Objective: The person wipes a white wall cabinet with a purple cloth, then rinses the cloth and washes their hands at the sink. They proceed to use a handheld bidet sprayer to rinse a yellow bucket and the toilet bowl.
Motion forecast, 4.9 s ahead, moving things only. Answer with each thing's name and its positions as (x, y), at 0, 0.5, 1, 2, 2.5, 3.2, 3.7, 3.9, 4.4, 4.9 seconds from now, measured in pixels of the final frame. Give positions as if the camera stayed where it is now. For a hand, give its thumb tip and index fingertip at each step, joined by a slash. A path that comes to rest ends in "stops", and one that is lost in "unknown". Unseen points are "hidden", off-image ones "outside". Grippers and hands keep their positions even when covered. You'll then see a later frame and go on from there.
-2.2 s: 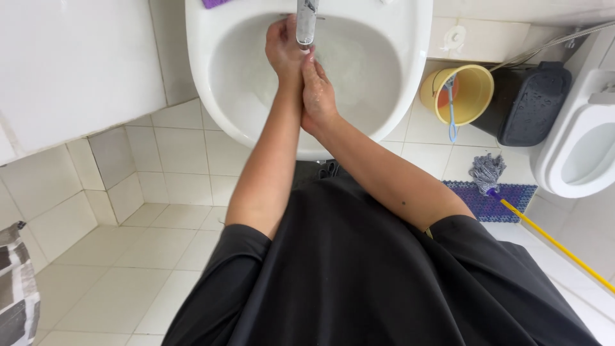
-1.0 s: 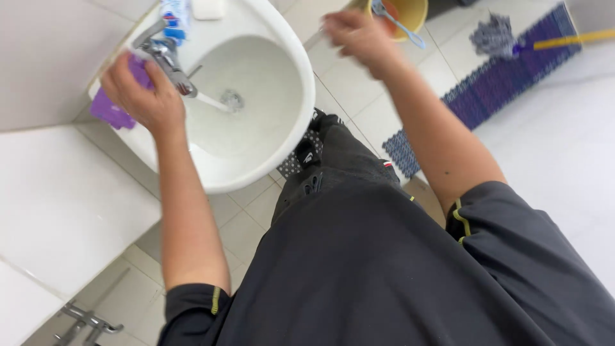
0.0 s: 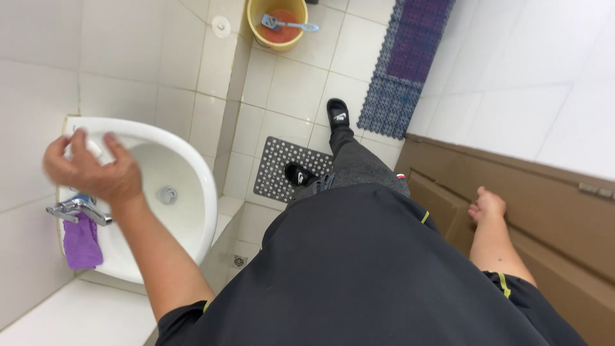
left hand: (107, 149)/(87, 139) outside outside outside outside outside outside outside outside outside
right hand: (482, 186)/(482, 191) (511, 48)/(509, 51) (506, 52)/(508, 56) (469, 50)/(475, 55) (481, 27)/(487, 31) outside outside outside outside outside

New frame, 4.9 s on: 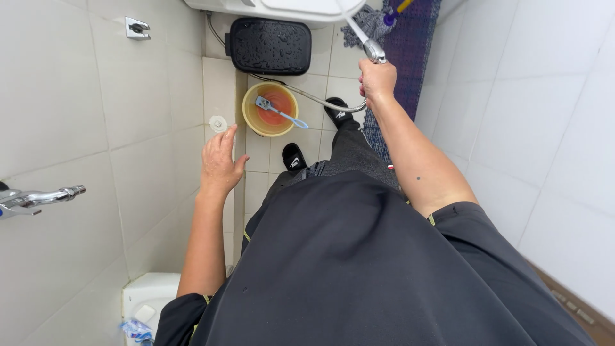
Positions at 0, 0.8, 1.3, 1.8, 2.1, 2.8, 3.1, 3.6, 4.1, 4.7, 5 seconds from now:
chrome handheld bidet sprayer: (375, 53) outside (354, 19) outside outside outside (319, 6) (262, 41) (234, 53) (232, 101) (232, 101)
left hand: (247, 159)/(235, 125) (273, 127)/(245, 100) (338, 47)/(321, 26) (346, 49)/(329, 22) (336, 58)/(317, 33) (313, 74)/(294, 53) (296, 82)/(278, 63) (255, 114)/(238, 100) (219, 138)/(204, 125) (214, 145)/(199, 133) (212, 150)/(197, 137)
right hand: (363, 62)/(365, 66) (373, 15)/(375, 16) (343, 25)/(345, 32) (334, 1)/(338, 12) (328, 3)/(331, 11) (310, 6)/(316, 13) (314, 19)/(319, 23) (260, 53)/(269, 55) (237, 63)/(246, 65) (241, 105)/(245, 102) (241, 107)/(245, 104)

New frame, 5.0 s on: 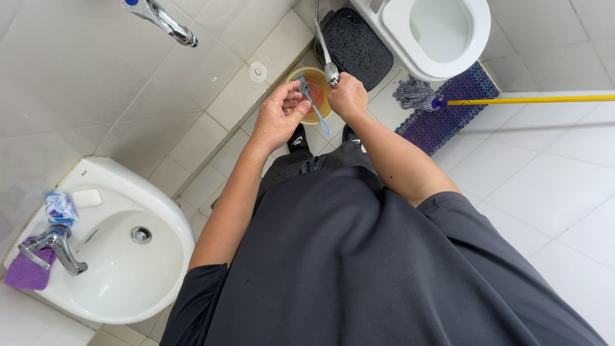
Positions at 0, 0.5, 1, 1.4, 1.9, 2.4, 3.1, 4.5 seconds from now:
chrome handheld bidet sprayer: (332, 74) (338, 69) (347, 62) (359, 54) (425, 80) (460, 114) (436, 111) (462, 76)
left hand: (309, 103)/(299, 82) (320, 107)/(312, 86) (342, 112)/(337, 92) (332, 115)/(327, 95) (363, 113)/(360, 94) (418, 123)/(417, 105) stops
right hand: (335, 84)/(338, 85) (338, 79)/(344, 81) (349, 71)/(352, 75) (357, 65)/(360, 67) (412, 85)/(412, 88) (448, 108)/(445, 111) (425, 107)/(423, 111) (454, 78)/(449, 82)

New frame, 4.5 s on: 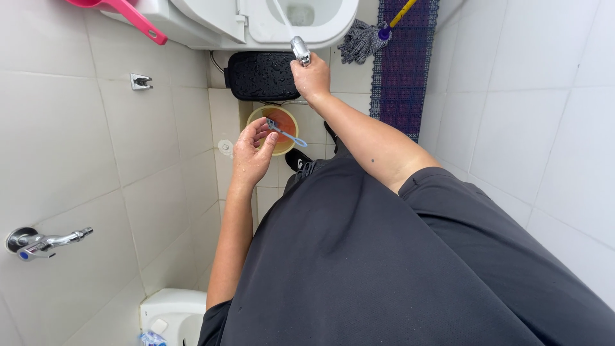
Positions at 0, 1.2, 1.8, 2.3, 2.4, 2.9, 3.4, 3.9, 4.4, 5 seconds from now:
chrome handheld bidet sprayer: (301, 52) (256, 40) (258, 51) (267, 49) (268, 62) (280, 65) (282, 62) (291, 61) (294, 60) (302, 67)
left hand: (276, 134)/(265, 118) (269, 136)/(257, 120) (264, 142)/(252, 127) (263, 143)/(251, 129) (263, 145)/(251, 130) (265, 147)/(253, 132) (264, 147)/(252, 132) (264, 146)/(252, 131) (269, 143)/(258, 127) (287, 104)/(289, 89)
right hand: (294, 61)/(298, 64) (248, 52)/(256, 55) (256, 62)/(262, 65) (264, 62)/(270, 64) (268, 75)/(274, 76) (280, 80)/(283, 80) (280, 74)/(284, 74) (286, 72)/(291, 74) (289, 71)/(294, 73) (291, 60)/(289, 74)

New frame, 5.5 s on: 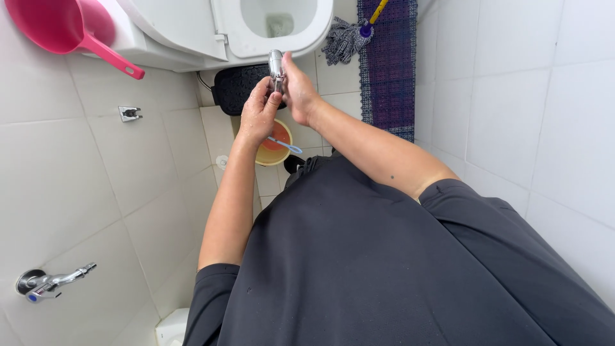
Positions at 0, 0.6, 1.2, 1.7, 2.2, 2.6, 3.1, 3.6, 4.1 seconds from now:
chrome handheld bidet sprayer: (277, 71) (280, 73) (269, 54) (280, 78) (291, 99) (299, 115) (289, 121) (309, 117) (321, 113)
left hand: (279, 93)/(275, 78) (277, 92)/(273, 82) (270, 76)/(266, 65) (280, 103)/(271, 101) (228, 158)/(205, 143) (240, 159)/(221, 141) (246, 163)/(227, 145) (251, 174)/(232, 158) (249, 178)/(229, 164)
right hand: (285, 52)/(266, 74) (280, 8)/(273, 16) (263, 54)/(257, 66) unknown

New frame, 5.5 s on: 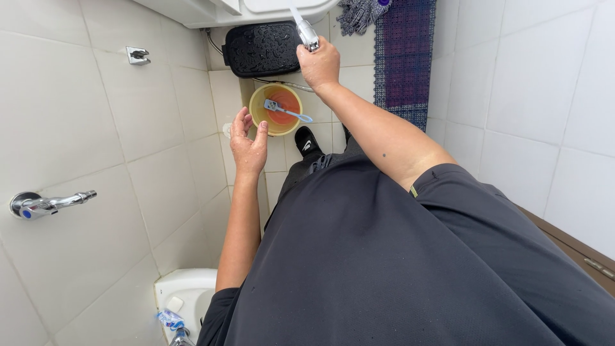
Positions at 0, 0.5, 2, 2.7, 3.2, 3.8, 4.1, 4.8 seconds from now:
chrome handheld bidet sprayer: (308, 37) (304, 53) (296, 28) (287, 33) (285, 37) (289, 53) (289, 52) (303, 57)
left hand: (264, 122)/(245, 108) (266, 120)/(248, 104) (259, 117)/(240, 102) (258, 113)/(239, 97) (259, 112)/(240, 96) (260, 111)/(241, 95) (257, 107)/(238, 91) (259, 113)/(240, 97)
right hand: (302, 46)/(307, 52) (302, 65)/(305, 67) (292, 40)/(297, 47) (284, 44)/(290, 50) (282, 47)/(288, 55) (286, 64)/(292, 68) (285, 61)/(292, 65) (299, 69)/(305, 74)

